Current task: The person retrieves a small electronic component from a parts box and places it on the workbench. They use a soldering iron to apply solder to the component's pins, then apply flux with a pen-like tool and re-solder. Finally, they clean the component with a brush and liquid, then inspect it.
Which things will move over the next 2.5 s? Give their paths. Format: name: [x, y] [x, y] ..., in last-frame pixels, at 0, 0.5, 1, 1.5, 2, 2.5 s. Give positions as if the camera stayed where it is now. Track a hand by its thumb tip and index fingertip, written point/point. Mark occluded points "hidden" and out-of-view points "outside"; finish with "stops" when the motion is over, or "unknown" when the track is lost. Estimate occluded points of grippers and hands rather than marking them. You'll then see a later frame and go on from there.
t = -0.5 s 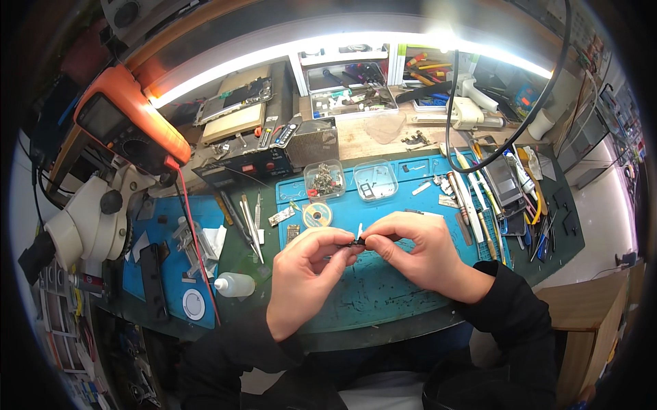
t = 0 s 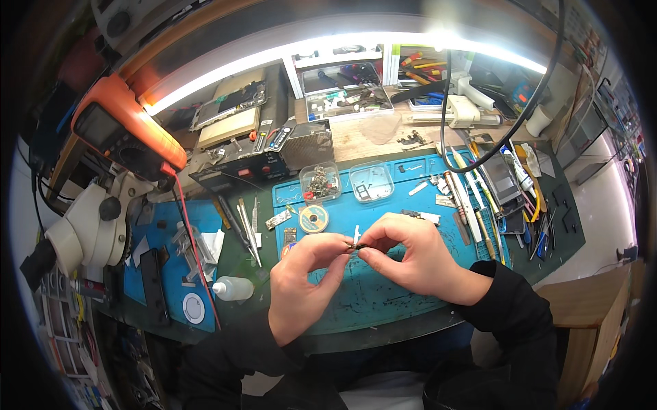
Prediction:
small dark circuit board: [352, 248] [351, 248] [351, 251] [340, 254] stops
left hand: [342, 257]/[347, 244] [344, 256]/[343, 238] [346, 259]/[343, 246] [351, 265]/[339, 237] stops

